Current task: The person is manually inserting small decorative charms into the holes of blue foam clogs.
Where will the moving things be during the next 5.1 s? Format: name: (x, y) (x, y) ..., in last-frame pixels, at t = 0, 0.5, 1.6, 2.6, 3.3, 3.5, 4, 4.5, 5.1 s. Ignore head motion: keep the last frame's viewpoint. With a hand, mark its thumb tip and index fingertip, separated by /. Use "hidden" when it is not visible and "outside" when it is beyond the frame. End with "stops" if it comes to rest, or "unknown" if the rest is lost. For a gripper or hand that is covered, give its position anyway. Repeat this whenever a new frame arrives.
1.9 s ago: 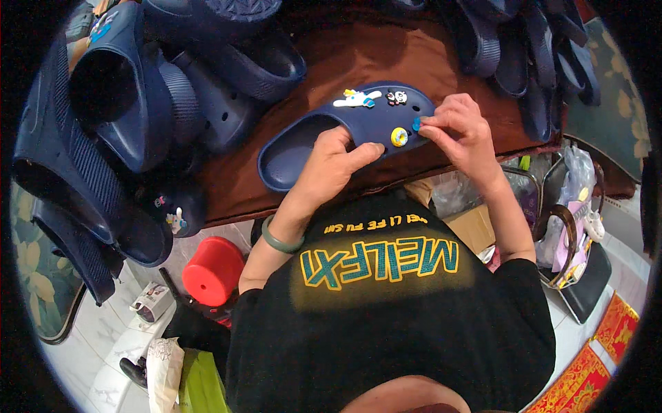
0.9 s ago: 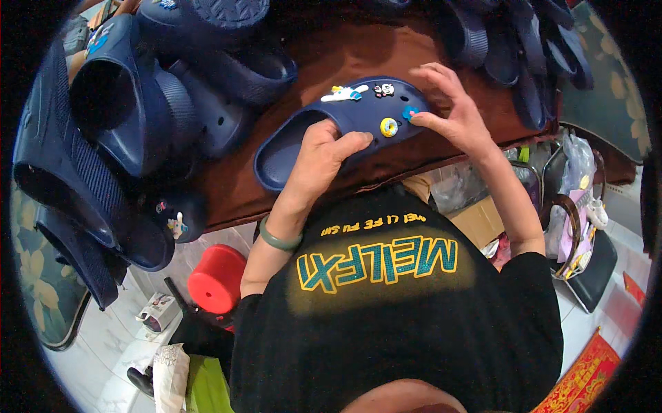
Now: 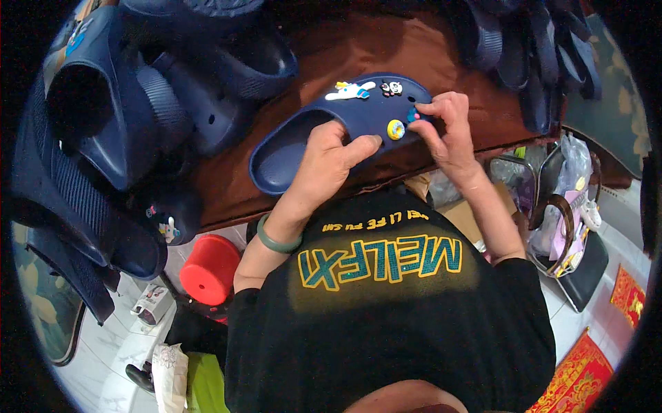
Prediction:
blue flower charm: (413, 115) (410, 117) (405, 112) (411, 108) (406, 108) (405, 107) (425, 97) (430, 96) (411, 101)
left hand: (376, 141)/(384, 125) (371, 139)/(377, 124) (366, 136)/(372, 122) (361, 130)/(365, 115) (361, 130)/(367, 113) (360, 130)/(366, 113) (361, 131)/(366, 114) (364, 132)/(368, 114) (374, 151)/(378, 135)
right hand: (409, 124)/(417, 109) (415, 127)/(417, 114) (410, 119)/(415, 107) (431, 111)/(429, 100) (398, 124)/(407, 101) (404, 122)/(410, 102) (429, 101)/(424, 94) (439, 103)/(430, 92) (421, 110)/(422, 100)

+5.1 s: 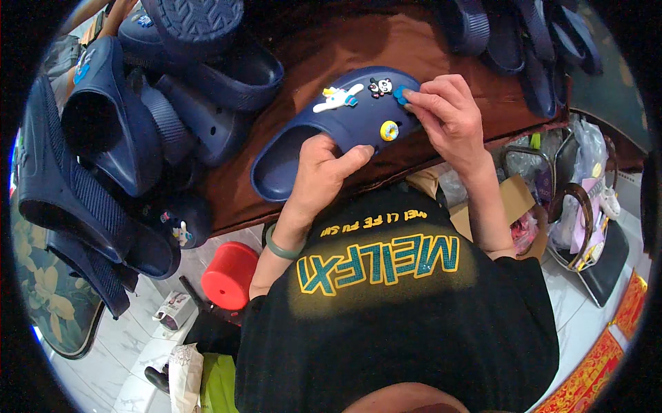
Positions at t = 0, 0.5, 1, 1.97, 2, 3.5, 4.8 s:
blue flower charm: (401, 96) (412, 100) (396, 88) (398, 95) (393, 93) (377, 93) (355, 85)
left hand: (368, 148)/(372, 132) (378, 157)/(380, 142) (362, 137)/(368, 125) (362, 139)/(364, 127) (358, 141)/(361, 129) (337, 138)/(342, 120) (319, 130)/(308, 107)
right hand: (413, 104)/(412, 93) (409, 108)/(400, 75) (397, 94)/(391, 74) (426, 112)/(429, 91) (435, 115)/(437, 96) (502, 107)/(497, 95) (482, 151)/(513, 160)

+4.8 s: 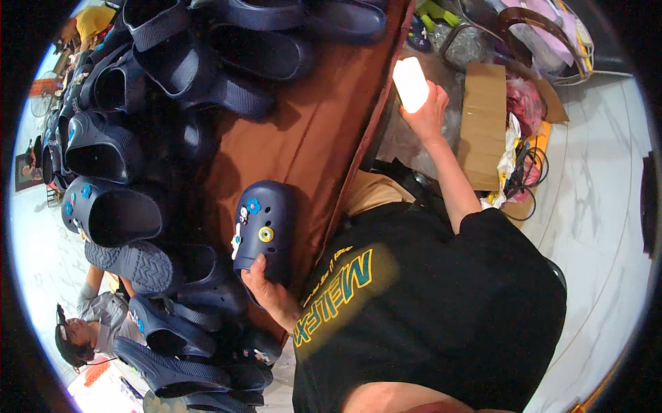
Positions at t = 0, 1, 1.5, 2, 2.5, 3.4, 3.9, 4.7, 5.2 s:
navy clog with panda charm: (263, 232) (261, 232) (261, 232) (260, 234) (267, 239) (80, 101) (110, 58) (105, 67) (105, 67)
phone with bright screen: (411, 85) (411, 86) (406, 91) (402, 97) hidden hidden hidden hidden hidden
navy clog with white bunny charm: (157, 13) (157, 13) (157, 13) (157, 13) (157, 13) (157, 13) (157, 13) (164, 87) (282, 240)
white bunny charm: hidden hidden hidden hidden hidden hidden hidden (129, 72) (268, 208)
round yellow charm: hidden hidden hidden hidden hidden hidden hidden (188, 51) (309, 228)
square yellow charm: hidden hidden hidden hidden hidden hidden hidden (145, 22) (287, 185)
small gray rabbit charm: hidden hidden hidden hidden hidden hidden hidden (166, 25) (300, 201)
left hand: (257, 258)/(249, 242) (254, 258)/(249, 242) (255, 258)/(249, 242) (255, 261)/(247, 245) (291, 252)/(269, 241) (56, 93)/(73, 81) (117, 31)/(115, 51) (160, 139)/(150, 123) (272, 263)/(264, 241)
right hand: (403, 104)/(428, 80) (401, 107)/(428, 82) (397, 109)/(421, 86) (394, 113)/(413, 93) (397, 69)/(382, 67) (395, 109)/(401, 96) (409, 110)/(414, 98) (422, 88)/(421, 78) (288, 172)/(261, 164)

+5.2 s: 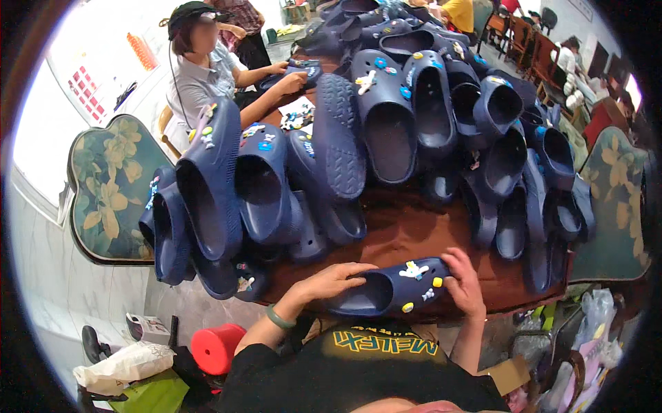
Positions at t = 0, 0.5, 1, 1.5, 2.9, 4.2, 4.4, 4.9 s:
navy clog with white bunny charm: (388, 288) (383, 281) (384, 283) (381, 285) hidden (382, 278) (381, 269) (380, 264)
white bunny charm: (414, 271) (408, 263) (411, 266) (408, 266) hidden (422, 246) (416, 262) (414, 261)
round yellow charm: (408, 307) (405, 300) (401, 302) (400, 304) hidden (394, 300) (399, 287) (403, 283)
small gray rabbit charm: (428, 294) (423, 288) (424, 291) (422, 297) hidden (418, 294) (419, 278) hidden
left hand: (365, 284)/(377, 271) (387, 292)/(383, 290) (399, 293)/(392, 290) (386, 285)/(381, 283) (207, 407)/(192, 410) (394, 297)/(400, 292) (399, 284)/(404, 277) (402, 280)/(408, 272)
right hand: (445, 279)/(445, 257) (430, 279)/(426, 261) (436, 255)/(431, 251) (408, 271)/(410, 258) unknown

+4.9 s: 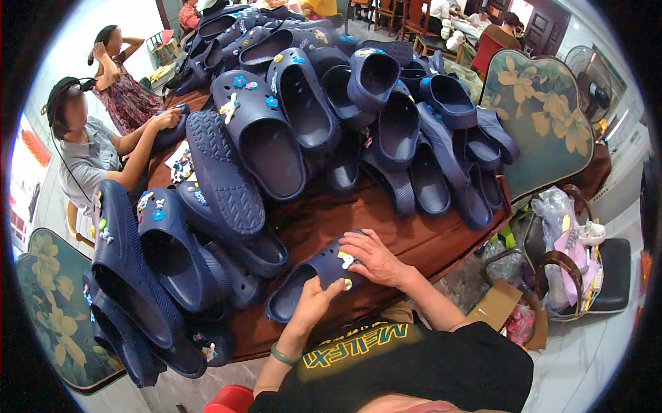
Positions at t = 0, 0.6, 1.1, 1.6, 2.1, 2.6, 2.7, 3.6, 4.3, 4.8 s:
white bunny charm: (346, 259) (343, 259) (344, 268) (343, 267) (339, 266) (331, 236) (332, 218) (340, 250) (331, 257) (333, 252)
round yellow charm: (348, 284) (353, 281) (353, 277) hidden hidden hidden hidden hidden (355, 231) (355, 231)
left hand: (344, 282)/(346, 271) (352, 281)/(347, 273) (343, 279)/(343, 274) (343, 275)/(343, 276) (342, 274)/(342, 285) (340, 270)/(336, 284) (341, 272)/(337, 280) (338, 287)/(337, 277) (340, 290)/(335, 290) (335, 286)/(336, 281)
right hand: (351, 264)/(343, 248) (346, 276)/(340, 248) (344, 280)/(341, 255) (344, 276)/(341, 255) (341, 276)/(335, 258) (330, 238)/(336, 233) (333, 225)/(339, 222) (344, 253)/(341, 241) (352, 266)/(336, 247) (382, 225)/(377, 218)

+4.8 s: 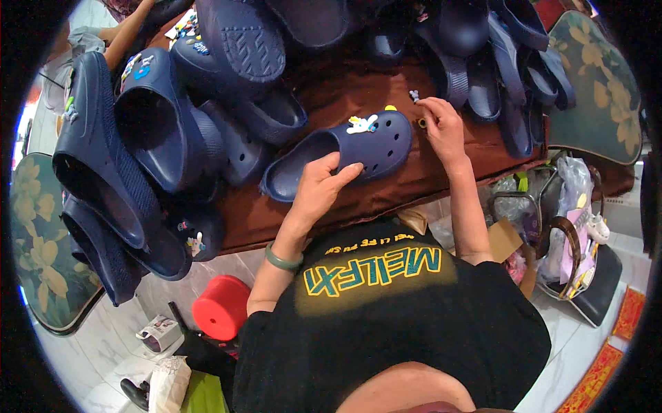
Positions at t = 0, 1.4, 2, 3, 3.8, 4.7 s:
navy clog with white bunny charm: (339, 155) (333, 147) (334, 153) (333, 147) stops
white bunny charm: (362, 125) (353, 114) (354, 121) (347, 119) (339, 114) (347, 111)
round yellow charm: (390, 107) (366, 157) (361, 167) (356, 163) hidden (384, 144)
left hand: (358, 167)/(358, 162) (360, 171)/(355, 163) (361, 171)/(349, 170) (354, 167)/(345, 166) (349, 162)/(345, 155) (354, 165)/(355, 154)
right hand: (422, 109)/(418, 100) (372, 160)/(372, 149) (369, 170)/(371, 163) (358, 173)/(361, 162) (357, 169)/(358, 157) (388, 149)/(383, 139)

